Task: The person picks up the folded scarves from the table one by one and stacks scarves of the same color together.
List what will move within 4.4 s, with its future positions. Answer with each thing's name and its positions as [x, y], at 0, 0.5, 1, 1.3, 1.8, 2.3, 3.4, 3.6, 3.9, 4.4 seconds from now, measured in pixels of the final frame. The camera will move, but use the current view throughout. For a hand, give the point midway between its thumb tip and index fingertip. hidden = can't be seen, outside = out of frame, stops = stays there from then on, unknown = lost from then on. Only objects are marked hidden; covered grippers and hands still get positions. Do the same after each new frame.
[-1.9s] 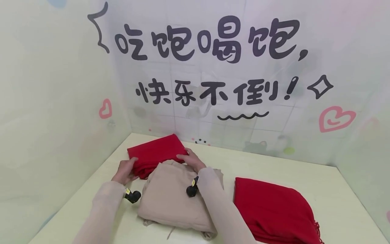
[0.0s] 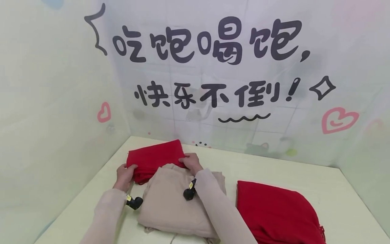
folded red scarf: [156, 158] [154, 146] [165, 146] [174, 150] [197, 153] [223, 156] [273, 183] [279, 188] [285, 199] hidden
left hand: [128, 165] [125, 149] [136, 146] [146, 147] [167, 151] [192, 151] [238, 173] [245, 178] [253, 189] unknown
right hand: [175, 158] [175, 144] [185, 144] [194, 144] [219, 150] [244, 158] [298, 185] [306, 191] [313, 201] unknown

